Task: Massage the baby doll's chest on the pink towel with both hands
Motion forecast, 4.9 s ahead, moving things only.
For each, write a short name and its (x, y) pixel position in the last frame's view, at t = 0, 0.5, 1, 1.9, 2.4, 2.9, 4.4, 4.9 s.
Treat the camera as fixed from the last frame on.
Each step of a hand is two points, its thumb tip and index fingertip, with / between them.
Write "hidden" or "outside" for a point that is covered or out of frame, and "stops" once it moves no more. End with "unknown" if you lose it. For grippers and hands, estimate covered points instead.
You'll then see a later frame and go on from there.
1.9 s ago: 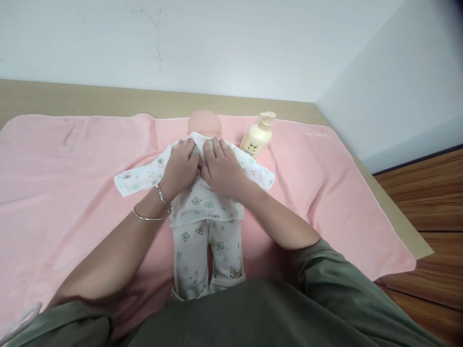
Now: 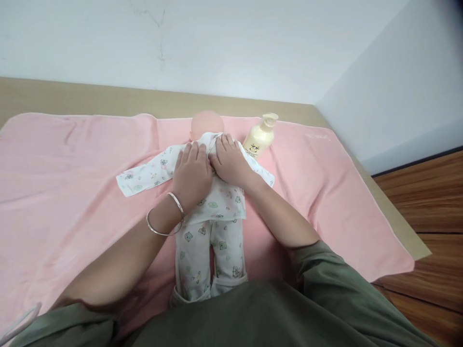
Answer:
left hand: (207, 159)/(204, 145) (197, 152)/(205, 151) (201, 157)/(200, 145) (209, 165)/(204, 150) (198, 155)/(198, 145) (198, 154)/(199, 150) (202, 153)/(203, 156) (208, 161)/(204, 157)
right hand: (211, 155)/(217, 138) (204, 169)/(205, 151) (208, 158)/(209, 143) (213, 154)/(211, 142) (210, 158)/(216, 142) (211, 160)/(207, 156) (210, 158)/(212, 161) (216, 151)/(214, 158)

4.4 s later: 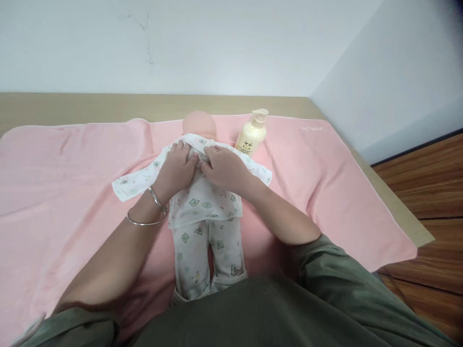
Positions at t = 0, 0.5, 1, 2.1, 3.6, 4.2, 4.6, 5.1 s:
left hand: (194, 154)/(197, 157) (201, 162)/(198, 158) (194, 153)/(194, 144) (198, 158)/(200, 163) (195, 156)/(194, 147) (197, 162)/(204, 155) (189, 153)/(195, 150) (197, 158)/(194, 147)
right hand: (203, 159)/(205, 161) (208, 151)/(207, 158) (202, 161)/(209, 153) (205, 152)/(210, 151) (206, 165)/(209, 161) (202, 156)/(211, 140) (198, 163)/(207, 143) (206, 151)/(209, 143)

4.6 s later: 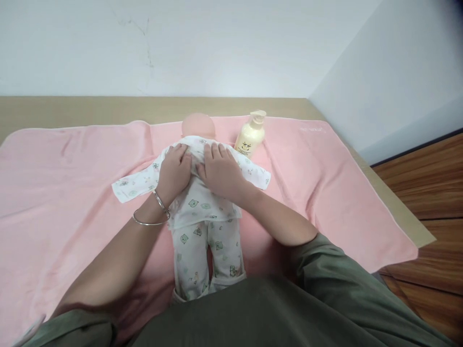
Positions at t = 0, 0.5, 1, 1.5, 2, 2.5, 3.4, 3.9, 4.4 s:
left hand: (188, 154)/(195, 151) (196, 159)/(194, 149) (191, 155)/(193, 146) (194, 163)/(196, 148) (189, 155)/(195, 154) (200, 166)/(199, 152) (186, 155)/(188, 146) stops
right hand: (198, 164)/(206, 145) (205, 152)/(209, 144) (198, 163)/(201, 145) (201, 158)/(204, 140) (194, 171)/(195, 152) (205, 154)/(208, 139) (196, 161)/(196, 138) (197, 163)/(195, 138) (200, 163)/(194, 140)

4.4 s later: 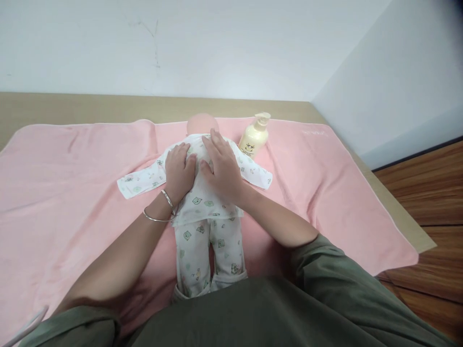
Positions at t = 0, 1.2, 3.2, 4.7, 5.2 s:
baby doll in white patterned pajamas: (206, 203) (206, 204) (205, 206) (206, 213) (206, 213)
right hand: (205, 163)/(199, 140) (205, 166)/(193, 139) (213, 164)/(204, 146) (239, 116)/(242, 112) (163, 162)/(179, 116)

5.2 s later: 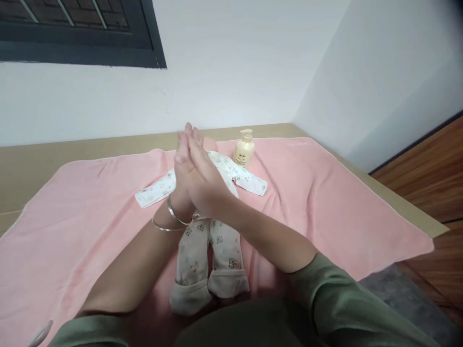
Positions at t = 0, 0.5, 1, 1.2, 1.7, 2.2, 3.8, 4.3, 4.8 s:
baby doll in white patterned pajamas: (208, 224) (208, 224) (205, 212) (208, 212) (212, 209) stops
left hand: (182, 141)/(195, 119) (181, 151)/(209, 142) (189, 158)/(195, 153) (193, 165)/(200, 160) (196, 168)/(197, 159) (199, 167)/(200, 160) (198, 167)/(201, 171) (204, 168)/(206, 168) (198, 165)/(200, 170)
right hand: (173, 149)/(183, 131) (183, 157)/(185, 141) (194, 174)/(187, 164) (199, 172)/(193, 165) (204, 167)/(201, 156) (205, 167)/(208, 155) (207, 179)/(204, 167) (210, 167)/(210, 159) (208, 176)/(205, 169)

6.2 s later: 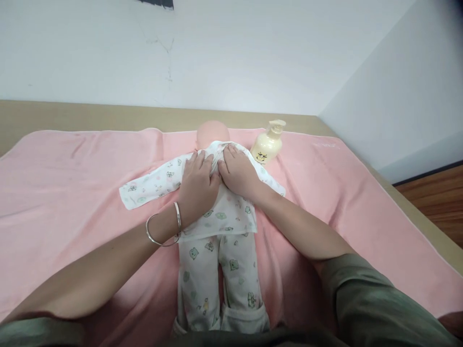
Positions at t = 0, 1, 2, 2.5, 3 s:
left hand: (215, 172)/(216, 159) (207, 162)/(208, 162) (208, 162)/(206, 154) (208, 170)/(210, 173) (212, 164)/(211, 156)
right hand: (221, 161)/(223, 149) (218, 170)/(215, 160) (221, 159)/(225, 150) (217, 172)/(220, 154) (220, 166)/(218, 161)

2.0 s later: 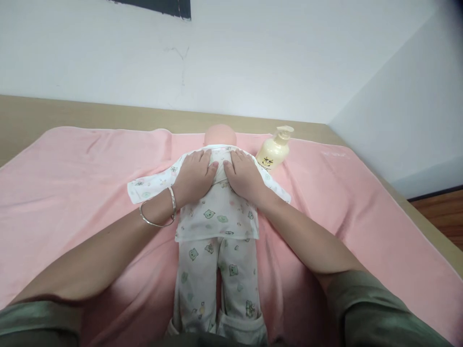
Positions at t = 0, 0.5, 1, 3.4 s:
left hand: (214, 164)/(212, 156) (213, 171)/(215, 175) (217, 165)/(216, 158) unknown
right hand: (226, 161)/(230, 152) (222, 173)/(225, 156) (225, 168)/(224, 163) (217, 176)/(205, 161)

